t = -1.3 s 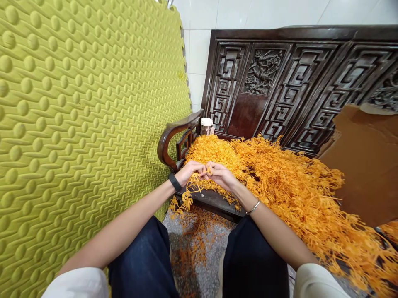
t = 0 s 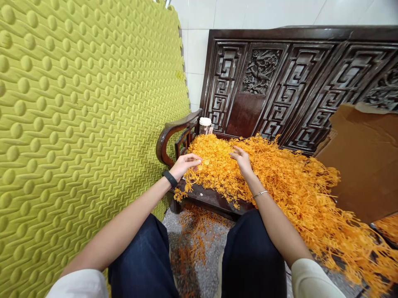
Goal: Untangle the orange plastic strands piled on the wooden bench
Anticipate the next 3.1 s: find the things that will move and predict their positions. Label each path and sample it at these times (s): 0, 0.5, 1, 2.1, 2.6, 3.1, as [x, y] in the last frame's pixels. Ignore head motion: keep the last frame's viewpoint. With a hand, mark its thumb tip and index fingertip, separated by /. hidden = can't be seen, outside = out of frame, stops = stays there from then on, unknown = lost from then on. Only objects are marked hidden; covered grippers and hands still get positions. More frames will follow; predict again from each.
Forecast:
orange plastic branched strand: [185, 185] [191, 191] [188, 193] [192, 195] [186, 188] [188, 189]
left hand: [202, 162]/[201, 161] [202, 165]/[200, 162] [204, 166]/[202, 166] [210, 169]/[200, 178] [197, 156]/[196, 166] [200, 158]/[198, 167]
right hand: [230, 153]/[233, 146] [220, 158]/[222, 145] [206, 169]/[207, 169] [211, 167]/[215, 172] [224, 153]/[225, 153] [227, 156]/[228, 154]

